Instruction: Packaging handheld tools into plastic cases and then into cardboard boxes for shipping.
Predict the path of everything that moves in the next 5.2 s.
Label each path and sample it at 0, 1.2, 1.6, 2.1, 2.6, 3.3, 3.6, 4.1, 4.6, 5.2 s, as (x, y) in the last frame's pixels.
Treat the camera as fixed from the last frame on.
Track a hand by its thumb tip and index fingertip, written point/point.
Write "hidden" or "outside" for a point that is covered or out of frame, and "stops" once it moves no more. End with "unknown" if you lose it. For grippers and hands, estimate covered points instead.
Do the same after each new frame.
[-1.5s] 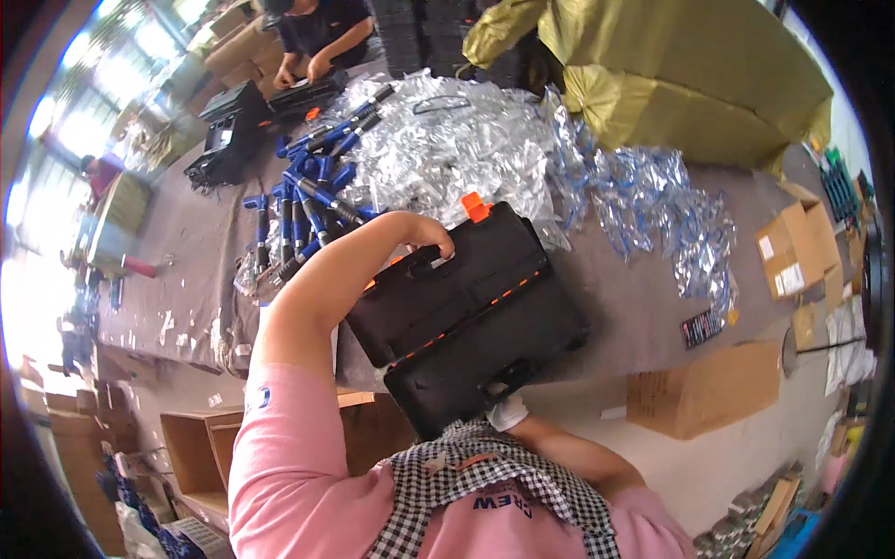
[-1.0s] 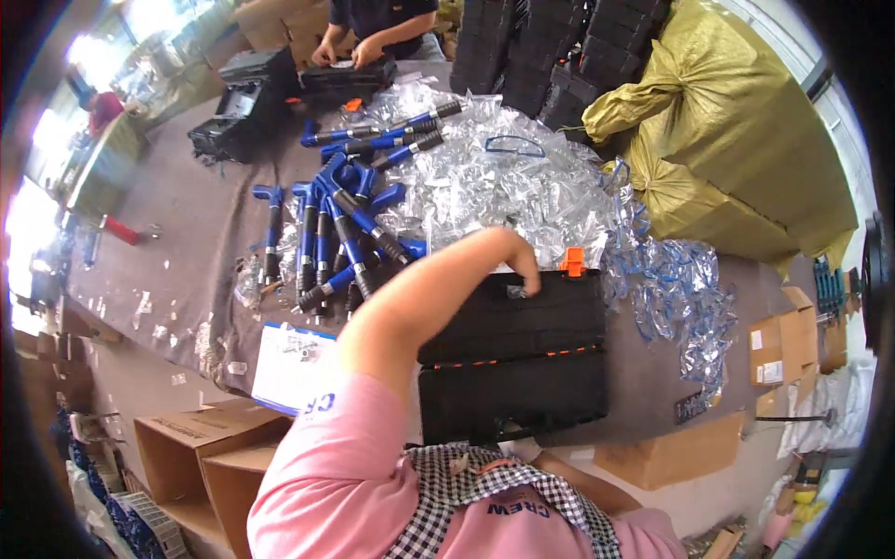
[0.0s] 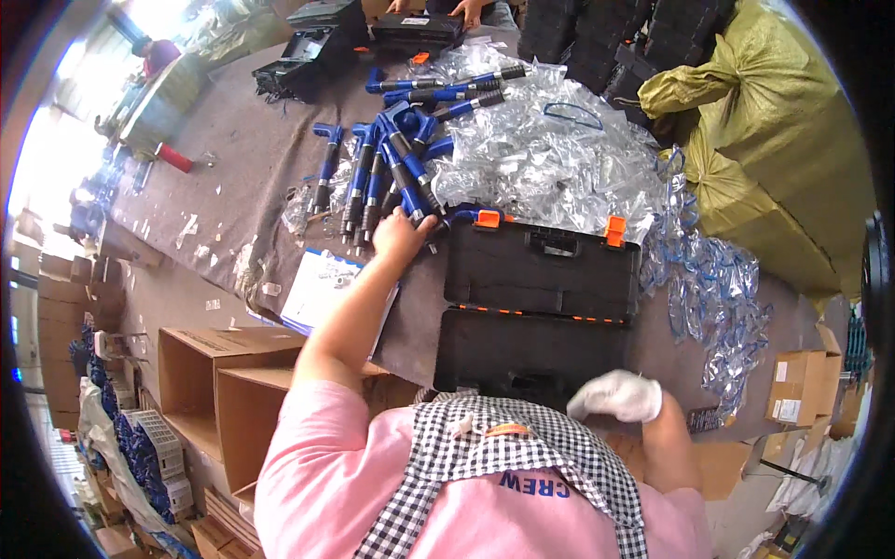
blue and black nail gun: (404, 189) (587, 261) (570, 335) (551, 325) (540, 329) (539, 333) (526, 328) stops
small clear bag of metal parts: (339, 270) (339, 270) (339, 270) (339, 270) (339, 270) (339, 270) (334, 265) (458, 332) (500, 347) (489, 351)
blue safety glasses in clear bag: hidden hidden hidden hidden hidden hidden hidden hidden (675, 312) (526, 351)
left hand: (435, 222)/(400, 219) (485, 256)/(474, 225) (486, 350)/(485, 309) (486, 332)/(480, 281) (465, 308)/(440, 257) (370, 264)/(356, 247) (339, 285)/(334, 269) (435, 364)/(455, 359) (480, 371)/(493, 345) (458, 373)/(462, 364)
right hand: (584, 406)/(571, 410) (642, 280)/(637, 239) (608, 356)/(607, 324) (594, 344)/(596, 316) (590, 350)/(587, 320) (582, 371)/(593, 330) (578, 355)/(582, 324) (660, 321)/(677, 316) (666, 318)/(671, 317) (558, 372)/(561, 371)

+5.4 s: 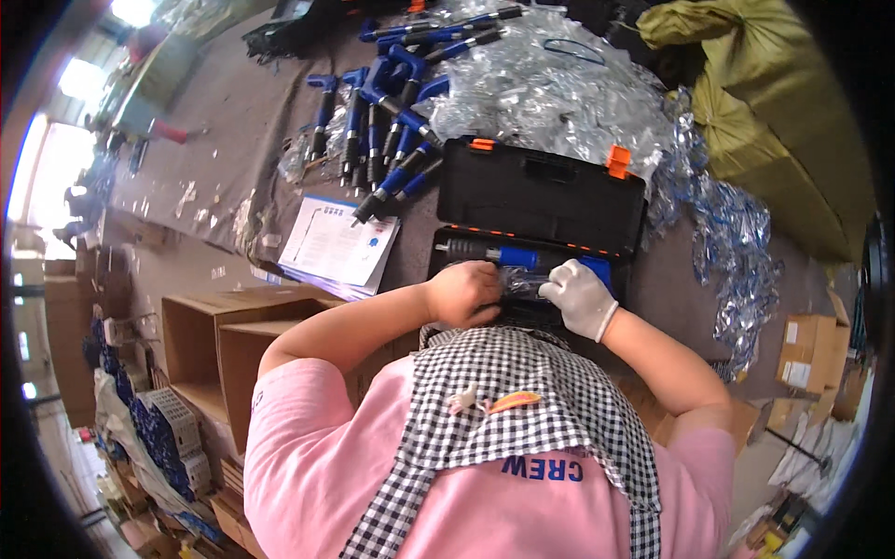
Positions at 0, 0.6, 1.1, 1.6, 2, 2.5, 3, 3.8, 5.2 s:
black plastic tool case with orange latches: (538, 238) (538, 238) (538, 238) (538, 238) (538, 238) (538, 238) (538, 238) (542, 269) (530, 272)
small clear bag of metal parts: (496, 284) (463, 286) (463, 286) (463, 286) (463, 286) (463, 286) (463, 286) hidden hidden
white and blue instruction sheet: (338, 243) (339, 239) (335, 236) (339, 245) (374, 175) (542, 214) (546, 230) hidden hidden
left hand: (494, 314)/(484, 303) (359, 284)/(348, 240) (387, 282)/(372, 221) (321, 270)/(320, 265) (318, 212)/(304, 214) (528, 275)/(533, 258) (552, 225)/(539, 178) (478, 314)/(522, 277) (508, 322)/(530, 278)
right hand: (556, 299)/(548, 296) (585, 292)/(575, 259) (569, 299)/(573, 263) (581, 293)/(584, 267) (589, 285)/(591, 256) (566, 311)/(572, 259) (581, 273)/(581, 276) (555, 284)/(566, 261) (607, 322)/(619, 274)

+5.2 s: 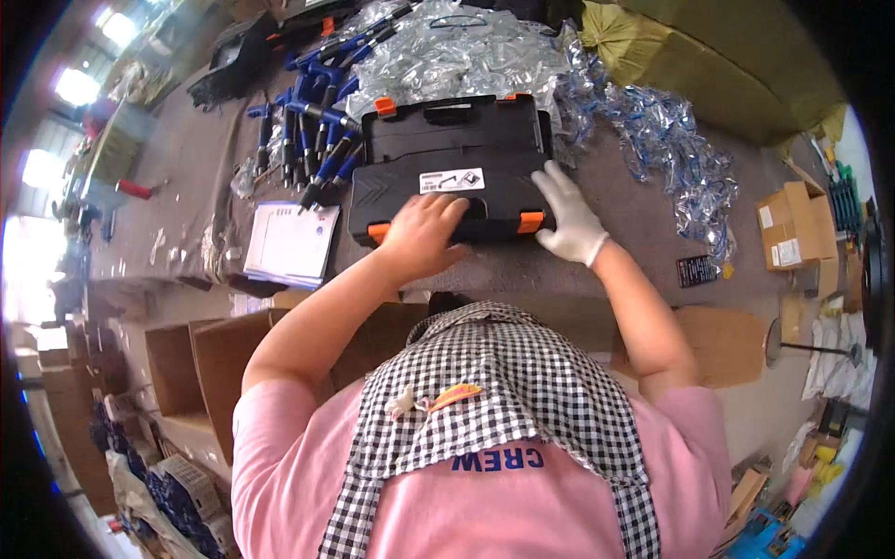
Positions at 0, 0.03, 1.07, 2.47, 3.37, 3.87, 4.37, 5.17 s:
black plastic tool case with orange latches: (452, 198) (456, 198) (304, 364) hidden hidden hidden hidden hidden
black plastic tool case with orange latches: (450, 129) (450, 129) (450, 129) (450, 129) (450, 129) (460, 182) stops
blue and black nail gun: (322, 112) (322, 112) (322, 112) (316, 83) (452, 193) (459, 203) (463, 207) (459, 194)
left hand: (445, 251)/(450, 201) (457, 249)/(457, 210) (316, 369)/(315, 377) (329, 97)/(316, 97) (400, 209)/(383, 171) (392, 226)/(369, 185) (377, 203)/(366, 173) (379, 219)/(377, 206)
right hand: (545, 229)/(537, 177) (553, 224)/(549, 174) (305, 345)/(310, 345) (448, 225)/(436, 202) (497, 191)/(488, 176) (514, 196)/(506, 185) (514, 213)/(520, 182) (651, 166)/(657, 185)

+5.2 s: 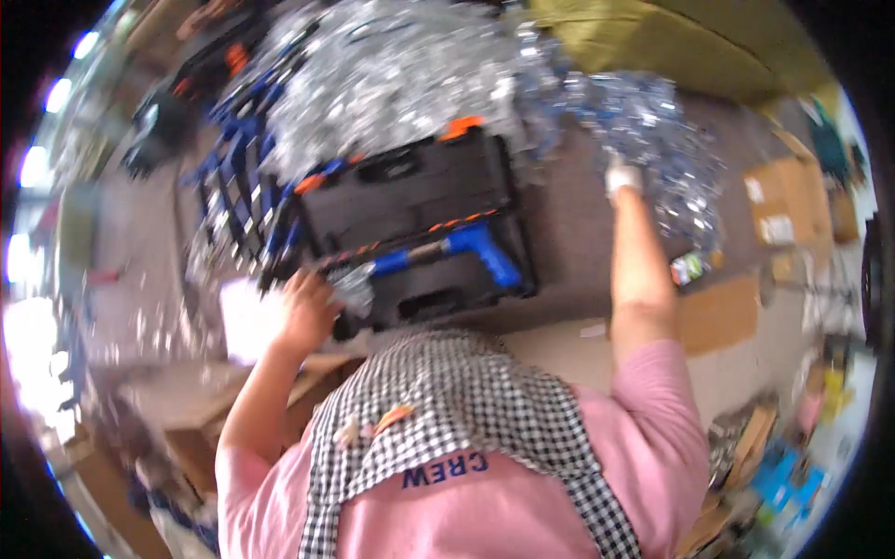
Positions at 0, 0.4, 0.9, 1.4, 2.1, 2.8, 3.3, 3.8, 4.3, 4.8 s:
black plastic tool case with orange latches: (417, 235) (417, 235) (417, 235) (417, 235) (417, 235) (417, 235) (400, 242) (407, 245) (418, 267) (415, 269)
small clear bag of metal parts: (351, 291) (362, 306) (346, 316) stops
blue safety glasses in clear bag: (617, 157) (575, 168) (401, 279) (421, 283) (416, 289) stops
white and blue instruction sheet: (252, 319) (252, 319) (259, 342) (268, 332) (336, 257) (393, 235) (398, 233) (405, 228) hidden hidden
left hand: (335, 309)/(328, 295) (356, 317)/(351, 312) (295, 340)/(261, 339) (303, 339)/(289, 334) (383, 275)/(375, 279) (373, 219)/(347, 158) (324, 198)/(328, 177) (325, 198)/(318, 191) (381, 322)/(367, 278) (369, 339)/(371, 284)
right hand: (612, 152)/(621, 167) (583, 187)/(589, 188) (457, 264)/(451, 265) (474, 265)/(457, 259) (389, 242)/(391, 235) (427, 290)/(398, 247) (435, 269)/(430, 262) (438, 264)/(429, 248) (536, 333)/(537, 315) (502, 306)/(478, 219)

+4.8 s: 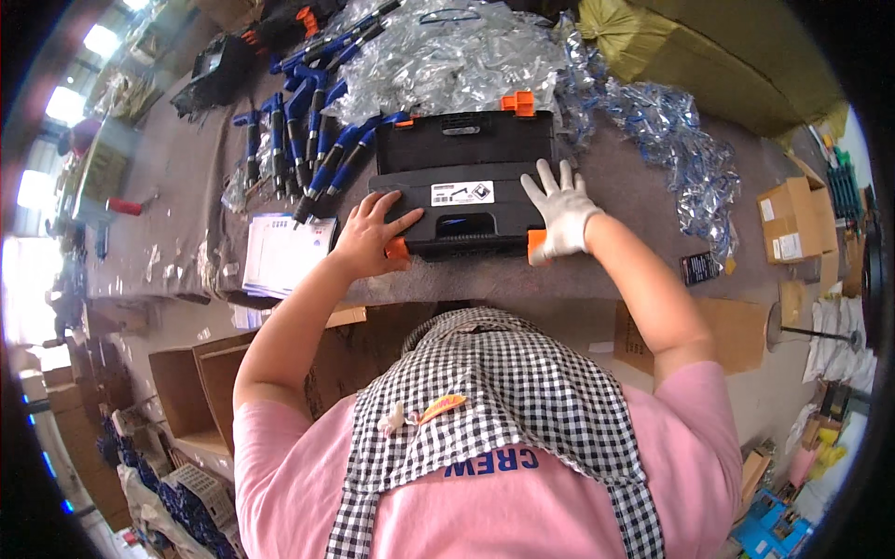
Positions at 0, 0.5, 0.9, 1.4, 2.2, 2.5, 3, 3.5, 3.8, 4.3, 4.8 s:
black plastic tool case with orange latches: (464, 210) (466, 204) (469, 202) (469, 202) (470, 196) (464, 196) (461, 178) (468, 198) stops
left hand: (404, 268)/(421, 210) (407, 249)/(434, 197) (410, 244)/(430, 194) (407, 258)/(419, 199) (407, 252)/(410, 212) (380, 170)/(377, 174) (381, 133)/(376, 136) (404, 250)/(410, 223) (418, 289)/(417, 235) (418, 263)/(423, 202) (411, 253)/(413, 193)
right hand: (540, 258)/(532, 175) (542, 228)/(525, 173) (543, 226)/(523, 177) (548, 207)/(521, 175) (544, 219)/(524, 187) (556, 201)/(544, 182) (457, 216)/(449, 210) (524, 255)/(522, 227) (605, 181)/(608, 165) (547, 218)/(523, 177) (467, 229)/(453, 206)

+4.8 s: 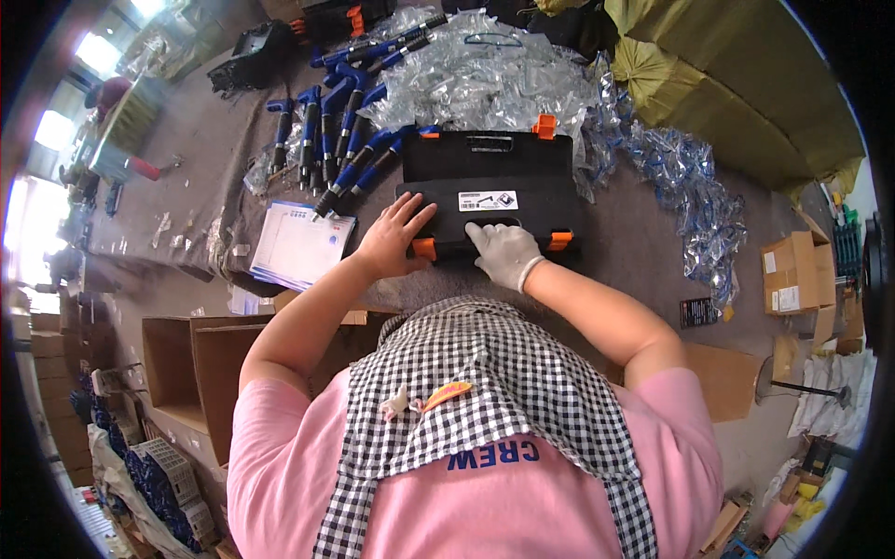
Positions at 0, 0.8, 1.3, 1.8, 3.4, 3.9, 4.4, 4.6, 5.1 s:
black plastic tool case with orange latches: (487, 218) (502, 203) (488, 201) (193, 413) (320, 384) hidden hidden hidden hidden
blue and black nail gun: (348, 119) (348, 119) (348, 119) (348, 119) (348, 119) (348, 119) (348, 119) (357, 99) (355, 104)
left hand: (424, 265)/(435, 207) (445, 233)/(454, 158) (498, 209)/(482, 190) (175, 399)/(181, 397) (311, 362)/(308, 363) (349, 188)/(334, 170) (403, 124)/(381, 114) (371, 119)/(349, 113) (361, 125)/(342, 128)
right hand: (481, 250)/(471, 225) (484, 198)/(474, 189) (644, 220)/(645, 211) (475, 250)/(464, 249) (543, 270)/(537, 259) (549, 217)/(558, 187) (579, 226)/(605, 217) (597, 208)/(611, 206) (537, 169)/(537, 153)

